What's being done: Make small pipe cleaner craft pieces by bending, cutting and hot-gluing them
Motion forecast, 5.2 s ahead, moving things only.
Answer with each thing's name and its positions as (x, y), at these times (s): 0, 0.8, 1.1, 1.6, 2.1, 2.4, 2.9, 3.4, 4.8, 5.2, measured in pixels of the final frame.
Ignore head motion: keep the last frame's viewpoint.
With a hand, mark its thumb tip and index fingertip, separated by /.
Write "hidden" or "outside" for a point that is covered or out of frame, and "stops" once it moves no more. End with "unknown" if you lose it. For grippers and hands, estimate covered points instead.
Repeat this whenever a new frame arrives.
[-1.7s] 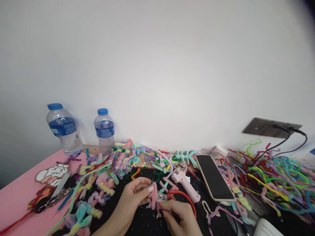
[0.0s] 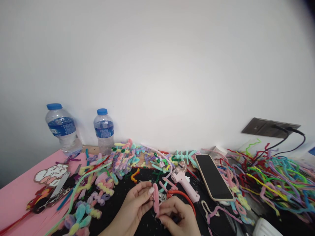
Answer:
folded pink pipe cleaner piece: (156, 198) (158, 200) (158, 199) (159, 195) (162, 194) (161, 196) (160, 200) stops
left hand: (155, 187)/(152, 185) (156, 190)/(154, 187) (156, 190)/(153, 186) (155, 189)/(151, 187) (157, 190)/(153, 187) (155, 201)/(159, 193) (153, 198)/(156, 202) (156, 202)/(158, 205) (156, 202)/(155, 204) (155, 201)/(151, 206)
right hand: (158, 216)/(159, 212) (157, 218)/(160, 214) (157, 217)/(161, 210) (161, 208)/(161, 204) (168, 201)/(166, 201) (167, 201)/(164, 200) (166, 203)/(164, 204) (164, 207)/(162, 203) (166, 205)/(164, 205) (167, 205)/(165, 206)

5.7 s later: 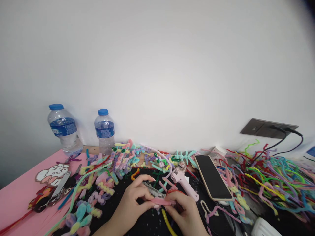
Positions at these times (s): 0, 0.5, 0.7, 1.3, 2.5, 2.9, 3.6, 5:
left hand: (155, 202)/(150, 208) (155, 203)/(150, 208) (154, 202)/(149, 208) (155, 203)/(149, 210) (160, 203)/(159, 200) (160, 199)/(158, 197) (161, 197)/(156, 196) (161, 208)/(161, 204)
right hand: (166, 204)/(165, 206) (166, 204)/(165, 207) (166, 204)/(164, 206) (166, 204)/(164, 206) (166, 204)/(164, 205) (166, 204)/(163, 201) (166, 200)/(164, 199) (164, 211)/(161, 204)

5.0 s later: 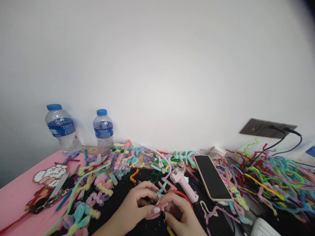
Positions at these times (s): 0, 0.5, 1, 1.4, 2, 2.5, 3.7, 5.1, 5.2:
folded pink pipe cleaner piece: (159, 208) (156, 218) (154, 198) (152, 195) (149, 194) (149, 194) (148, 191) (151, 200) (154, 209)
pale pink hot glue gun: (183, 183) (183, 183) (183, 182) (186, 178) (187, 189) (184, 194) (184, 194) (182, 179) (182, 181)
left hand: (160, 209)/(160, 205) (160, 215)/(159, 215) (157, 193)/(156, 198) (155, 191)/(154, 198) (153, 187)/(148, 185) (152, 188)/(148, 188) (151, 186)/(147, 185) (155, 193)/(153, 188) (157, 204)/(157, 193)
right hand: (163, 212)/(160, 205) (162, 209)/(162, 202) (183, 183)/(185, 173) (188, 178)/(186, 172) (178, 189)/(180, 192) (178, 193)/(178, 197) (179, 193)/(179, 197) (183, 184)/(181, 171) (178, 193)/(169, 183)

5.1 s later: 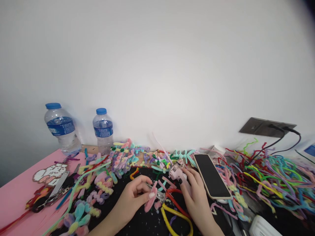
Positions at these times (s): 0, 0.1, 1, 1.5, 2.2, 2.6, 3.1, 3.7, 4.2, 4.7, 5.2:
folded pink pipe cleaner piece: (151, 198) (154, 207) (153, 214) (152, 213) (152, 208) (153, 209) (154, 209) (154, 206) stops
left hand: (154, 191)/(153, 187) (157, 202)/(157, 191) (162, 211)/(154, 227) (161, 207)/(153, 225) (160, 200)/(156, 214) (160, 201)/(157, 213) (158, 201)/(156, 208) (158, 196)/(155, 208) (158, 193)/(156, 207) stops
right hand: (183, 183)/(181, 170) (177, 191)/(169, 181) (167, 202)/(159, 203) (167, 202)/(159, 203) (167, 204)/(158, 204) (168, 204)/(161, 204) (166, 203)/(159, 205) (164, 207)/(154, 202) (169, 202)/(160, 198) (166, 202)/(158, 201) (166, 204)/(156, 204)

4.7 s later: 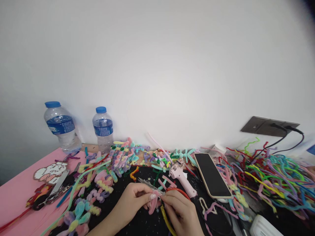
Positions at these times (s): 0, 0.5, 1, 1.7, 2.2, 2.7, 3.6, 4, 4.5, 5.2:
folded pink pipe cleaner piece: (153, 203) (153, 203) (153, 203) (153, 204) (154, 207) (155, 211) stops
left hand: (158, 192)/(155, 206) (158, 192)/(156, 206) (158, 193)/(156, 207) (158, 195)/(156, 210) (159, 194)/(158, 208) (160, 201)/(157, 214) stops
right hand: (166, 202)/(158, 200) (166, 203)/(156, 203) (165, 204)/(155, 206) (164, 204)/(154, 206) (165, 202)/(161, 200) (161, 202)/(164, 205) stops

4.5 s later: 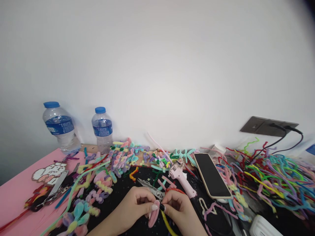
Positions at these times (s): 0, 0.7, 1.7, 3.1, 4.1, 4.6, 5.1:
folded pink pipe cleaner piece: (154, 214) (155, 212) (155, 212) (154, 213) (157, 202) (160, 198) (158, 200)
left hand: (161, 204)/(156, 216) (160, 202)/(157, 216) (160, 202)/(158, 213) (161, 203)/(157, 218) (158, 196)/(160, 200) (160, 204)/(162, 206) (158, 202)/(160, 207)
right hand: (158, 204)/(163, 208) (159, 203)/(163, 207) (162, 204)/(165, 205) (159, 204)/(164, 209) (159, 204)/(160, 206) (163, 198)/(164, 206) (162, 202)/(165, 213)

